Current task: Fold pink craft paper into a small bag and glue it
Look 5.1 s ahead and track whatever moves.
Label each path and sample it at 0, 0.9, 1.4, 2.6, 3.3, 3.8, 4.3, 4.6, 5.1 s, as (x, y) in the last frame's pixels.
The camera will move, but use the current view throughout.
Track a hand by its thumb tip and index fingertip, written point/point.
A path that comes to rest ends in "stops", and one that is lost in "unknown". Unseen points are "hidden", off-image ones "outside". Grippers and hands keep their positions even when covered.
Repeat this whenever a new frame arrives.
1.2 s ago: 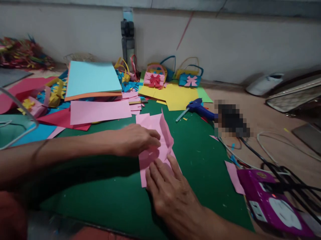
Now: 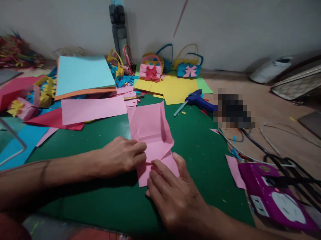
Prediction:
left hand: (140, 156)/(139, 158) (142, 153)/(148, 151) (129, 157)/(137, 152) (134, 164)/(136, 153) (132, 160)/(133, 156) (132, 160)/(134, 155) (134, 162)/(134, 149) (134, 162)/(133, 151) (134, 161)/(135, 153)
right hand: (152, 186)/(148, 181) (146, 177)/(150, 158) (143, 180)/(148, 166) (140, 139)/(150, 146) (139, 141)/(147, 148) (142, 142)/(149, 142) (141, 142)/(148, 149) (141, 143)/(147, 151) (140, 144)/(147, 151)

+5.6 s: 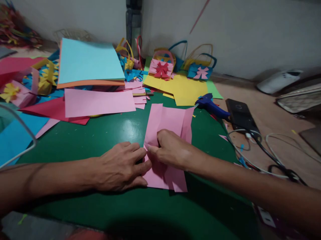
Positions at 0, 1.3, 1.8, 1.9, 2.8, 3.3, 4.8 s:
left hand: (149, 181)/(147, 165) (145, 182)/(141, 178) (145, 181)/(146, 176) (144, 181)/(146, 176) (145, 180)/(144, 177) (143, 181)/(143, 176) (140, 157)/(140, 153)
right hand: (150, 146)/(156, 149) (163, 160)/(159, 165) (180, 192)/(177, 180) (169, 193)/(172, 178) (155, 187)/(158, 168) (158, 172)/(152, 168) (155, 154)/(161, 166)

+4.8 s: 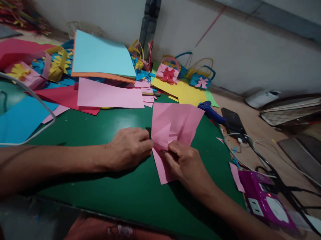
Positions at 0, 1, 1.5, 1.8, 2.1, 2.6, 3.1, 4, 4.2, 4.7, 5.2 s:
creased pink paper sheet: (171, 139) (174, 140) (171, 141) (176, 143) (184, 144) (194, 149) (198, 151) (198, 158) (195, 155) (192, 149) (193, 149)
left hand: (151, 150)/(149, 148) (147, 157)/(143, 158) (149, 164)/(145, 163) (158, 163)/(157, 162) (169, 162)/(162, 160) (181, 167)/(172, 150) (177, 161)/(176, 147) (188, 161)/(261, 124) (189, 150)/(190, 137) (172, 146)/(165, 131) (176, 148)/(171, 138)
right hand: (164, 149)/(170, 160) (165, 158)/(161, 164) (167, 156)/(170, 170) (167, 157)/(173, 172) (174, 167)/(167, 172) (181, 171)/(175, 180) (187, 176)/(190, 194) (202, 154)/(215, 174) (193, 140)/(200, 155) (186, 141)/(211, 141) (187, 140)/(212, 143)

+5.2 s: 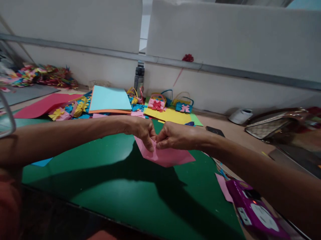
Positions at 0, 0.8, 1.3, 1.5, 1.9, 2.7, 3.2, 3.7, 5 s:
creased pink paper sheet: (162, 152) (163, 149) (161, 145) (157, 135) (165, 153) (162, 156) (159, 154) (157, 154) (164, 163)
left hand: (151, 152)/(149, 146) (154, 146)/(156, 142) (142, 116)/(142, 119) (135, 120)/(136, 123) (137, 188)/(132, 186) (137, 184)/(147, 172) (139, 182)/(139, 177) (139, 183)/(144, 172) (144, 178)/(137, 170)
right hand: (158, 146)/(170, 146) (163, 146)/(164, 150) (164, 142)/(169, 150) (162, 147)/(163, 155) (154, 170)/(150, 174) (160, 180)/(150, 176) (159, 174)/(151, 173) (158, 176)/(155, 175) (172, 187)/(160, 181)

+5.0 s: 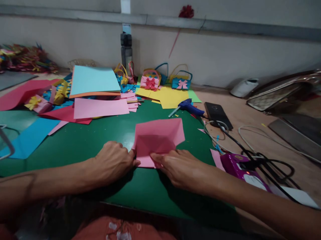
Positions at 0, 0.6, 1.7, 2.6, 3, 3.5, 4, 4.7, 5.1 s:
creased pink paper sheet: (156, 143) (157, 138) (155, 137) (158, 137) (157, 138) (156, 135) (154, 134) (148, 128) (149, 128)
left hand: (137, 159)/(129, 153) (151, 174)/(141, 151) (147, 170)/(137, 157) (147, 169)/(135, 158) (148, 168)/(140, 153) (135, 143)/(130, 148) (128, 131)/(132, 128) (131, 132)/(137, 120) (137, 141)/(144, 131)
right hand: (164, 166)/(153, 161) (165, 170)/(153, 160) (142, 154)/(144, 152) (145, 154)/(143, 151) (158, 162)/(145, 144) (144, 168)/(151, 163) (168, 159)/(157, 156) (147, 134)/(145, 139) (148, 131)/(148, 138)

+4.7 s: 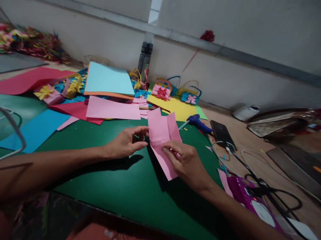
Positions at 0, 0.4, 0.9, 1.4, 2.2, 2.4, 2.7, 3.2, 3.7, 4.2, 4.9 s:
creased pink paper sheet: (165, 141) (168, 142) (169, 143) (165, 147) (164, 152) (164, 153) (163, 152) (158, 149) (156, 148) (157, 148) (161, 149)
left hand: (147, 142)/(152, 130) (154, 153)/(161, 144) (155, 153)/(160, 148) (155, 148)/(149, 125) (148, 155)/(154, 132) (148, 156)/(153, 133) (148, 156)/(153, 131) (141, 173)/(147, 170) (147, 197)/(152, 171) (148, 202)/(150, 172) (148, 201)/(151, 170)
right hand: (164, 147)/(160, 151) (167, 146)/(165, 152) (161, 152)/(160, 158) (154, 163)/(149, 154) (167, 197)/(168, 183) (166, 188)/(164, 180) (167, 184)/(165, 180) (166, 180)/(164, 178) (168, 179)/(160, 172) (168, 179)/(159, 172) (176, 174)/(166, 164)

